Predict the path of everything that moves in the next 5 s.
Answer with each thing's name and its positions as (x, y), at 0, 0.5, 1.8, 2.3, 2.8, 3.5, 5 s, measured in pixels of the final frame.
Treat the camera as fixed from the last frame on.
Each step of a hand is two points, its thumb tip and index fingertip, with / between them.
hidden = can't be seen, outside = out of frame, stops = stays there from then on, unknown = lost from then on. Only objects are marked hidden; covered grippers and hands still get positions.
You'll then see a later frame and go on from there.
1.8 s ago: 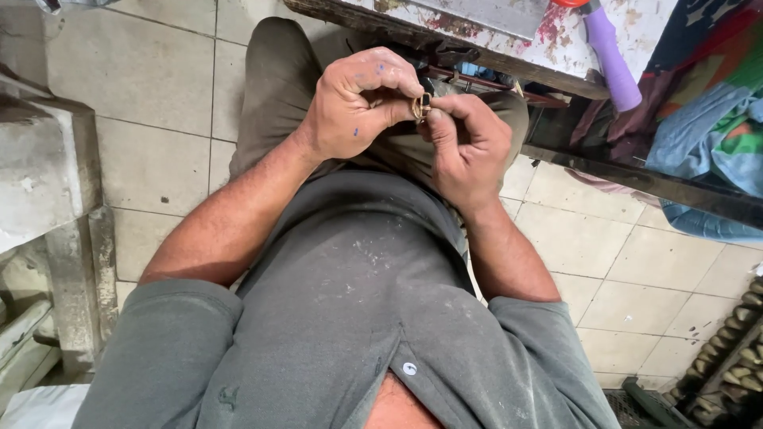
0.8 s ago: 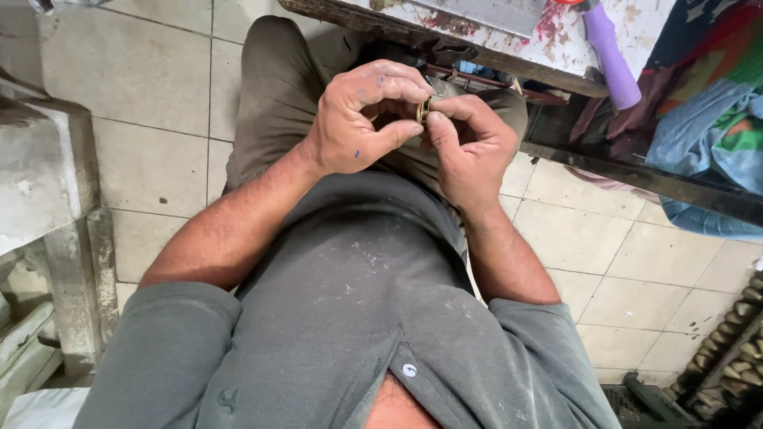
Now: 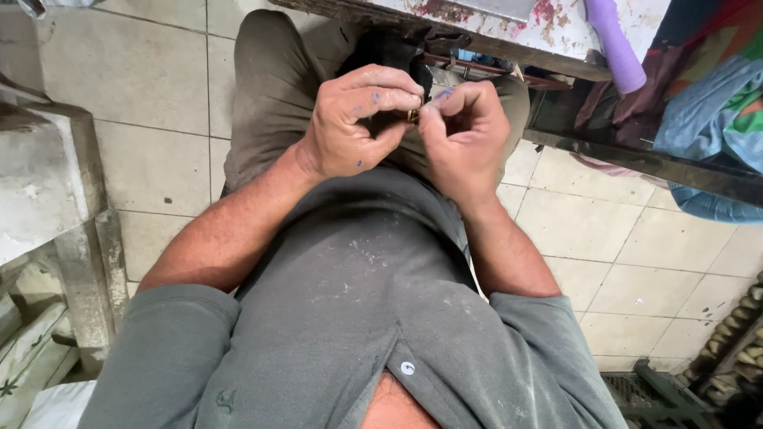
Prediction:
small brass buckle: (414, 114) (418, 113) (419, 125) (416, 113) (419, 108) (412, 118) (414, 132)
left hand: (411, 110)/(416, 109) (422, 129)/(414, 101) (427, 132)/(420, 117) (418, 127)/(414, 107) (416, 121)/(413, 102) (404, 137)/(405, 111) (414, 151)/(420, 123)
right hand: (431, 106)/(447, 114) (425, 109)/(453, 114) (429, 113)/(460, 125) (429, 113)/(460, 114) (432, 108)/(455, 111) (424, 115)/(441, 142) (428, 127)/(444, 141)

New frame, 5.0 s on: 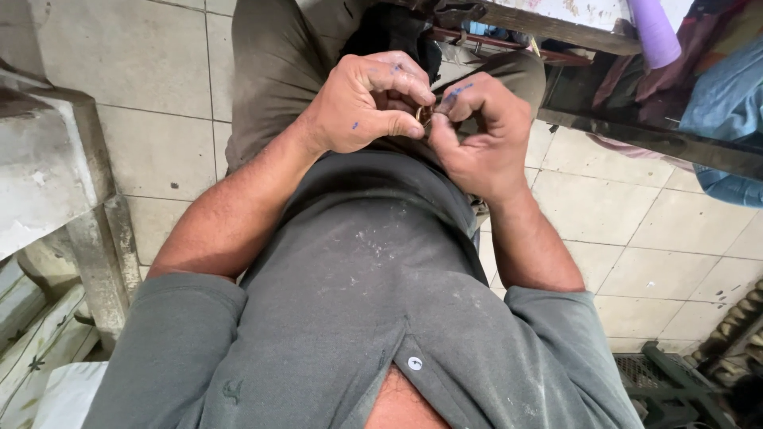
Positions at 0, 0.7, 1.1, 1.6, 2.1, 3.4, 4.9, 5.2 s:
small brass buckle: (424, 114) (431, 117) (429, 99) (432, 81) (427, 87) (422, 25) (415, 27) (416, 26)
short dark leather strap: hidden hidden hidden hidden outside (456, 26) (444, 24) (447, 23)
left hand: (425, 135)/(431, 105) (437, 135)/(430, 110) (420, 99)/(428, 84) (416, 87)/(422, 71) (416, 86)/(422, 72) (414, 24)/(413, 11) (403, 27)/(415, 15) (407, 27)/(416, 17)
right hand: (440, 108)/(458, 124) (432, 125)/(463, 153) (444, 112)/(462, 145) (444, 83)/(462, 84) (431, 85)/(447, 90) (438, 41)/(440, 50) (475, 24)/(469, 20) (476, 22)/(470, 21)

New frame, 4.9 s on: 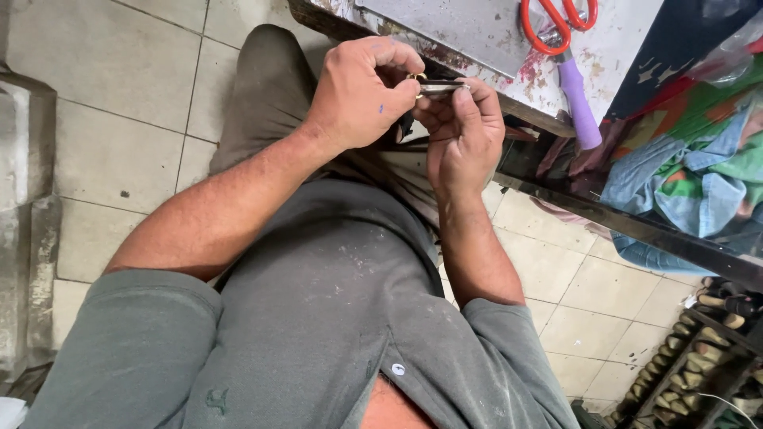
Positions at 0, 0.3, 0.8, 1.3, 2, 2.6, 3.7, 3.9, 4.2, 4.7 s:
small brass buckle: (418, 85) (419, 84) (420, 87) (426, 89) (417, 100) (412, 108) (493, 41) (493, 46) (483, 48) (471, 67)
short dark leather strap: (441, 87) (443, 86) (442, 92) (433, 101) (424, 103) hidden (488, 42) (489, 45) (470, 46) (469, 54)
left hand: (409, 83)/(420, 76) (412, 84)/(420, 77) (408, 87)/(421, 80) (415, 89)/(421, 82) (406, 97)/(412, 97) (404, 108)/(413, 114) (491, 39)/(493, 29) (486, 34)/(492, 25) (473, 37)/(481, 27) (472, 32)/(468, 34)
right hand: (463, 91)/(458, 88) (464, 90)/(459, 89) (447, 98)/(459, 94) (429, 114)/(440, 116) (425, 105)/(429, 108) (426, 116)/(422, 107) (510, 56)/outside (503, 61)/(525, 42) (494, 53)/(523, 37) (480, 69)/(476, 59)

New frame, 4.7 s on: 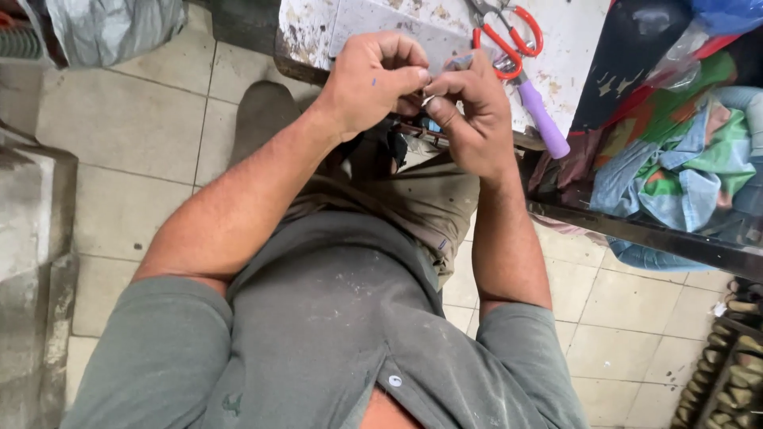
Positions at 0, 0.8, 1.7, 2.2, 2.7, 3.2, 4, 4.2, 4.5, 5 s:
small brass buckle: (428, 100) (424, 94) (438, 99) (446, 98) (438, 100) (444, 110) (436, 101) (444, 95) (451, 89) (445, 99)
short dark leather strap: (422, 89) (417, 94) (427, 95) (428, 95) (426, 102) (429, 109) (425, 104) (425, 102) (429, 95) (430, 97)
left hand: (426, 72)/(422, 74) (402, 92)/(429, 89) (412, 94)/(407, 92) (418, 100)/(416, 95) (417, 108)/(419, 107) (413, 112)/(413, 122) (411, 107)/(408, 113) (409, 111)/(389, 84) (393, 106)/(389, 65) (421, 104)/(399, 67)
right hand: (432, 101)/(430, 93) (413, 101)/(441, 97) (417, 113)/(446, 91) (430, 117)/(455, 99) (425, 121)/(449, 95) (431, 118)/(466, 98) (427, 108)/(454, 98) (435, 101)/(460, 91) (440, 102)/(463, 89) (434, 104)/(456, 98)

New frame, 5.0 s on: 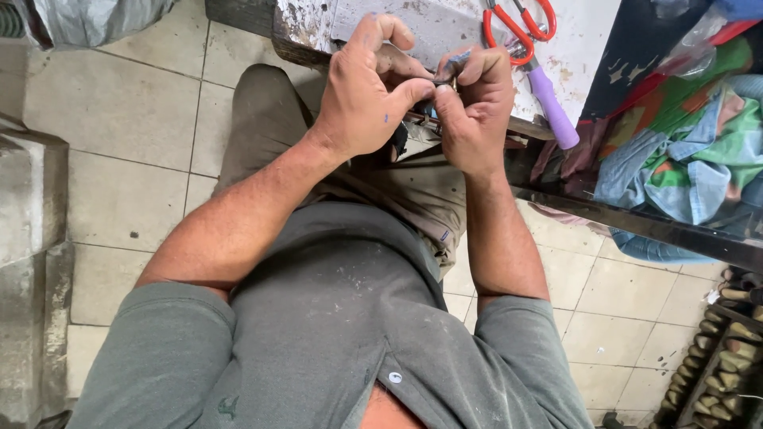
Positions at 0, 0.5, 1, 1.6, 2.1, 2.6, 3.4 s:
small brass buckle: (454, 83) (451, 93) (457, 93) (410, 119) (400, 109) (384, 98) hidden
short dark leather strap: (439, 81) (436, 90) (440, 92) (430, 99) (413, 100) (398, 95) hidden
left hand: (428, 89)/(407, 48) (424, 89)/(390, 69) (429, 99)/(411, 50) (425, 105)/(413, 50) (399, 112)/(401, 100) (385, 104)/(390, 83) (372, 84)/(377, 79)
right hand: (443, 88)/(467, 82) (441, 100)/(481, 83) (445, 96)/(477, 86) (417, 113)/(443, 78) (415, 103)/(427, 92) (398, 97)/(427, 71) (387, 86)/(404, 89)

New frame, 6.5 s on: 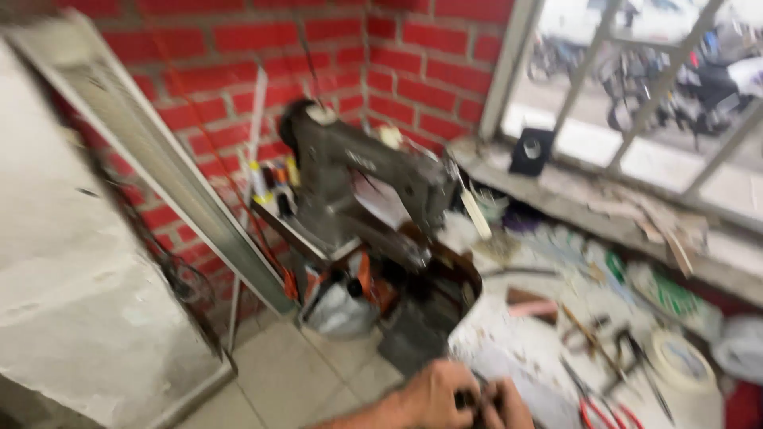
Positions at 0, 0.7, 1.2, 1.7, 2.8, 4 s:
small hammer with purple handle: outside outside outside outside (507, 401) (498, 393)
left hand: (466, 395)/(471, 390) (463, 367)/(470, 356) (465, 369)/(468, 363) (468, 368)/(475, 369) (472, 376)/(476, 362) (472, 378)/(467, 349)
right hand: (483, 399)/(489, 400) (512, 374)/(520, 380) outside outside (505, 414)/(507, 388) (505, 417)/(500, 391)

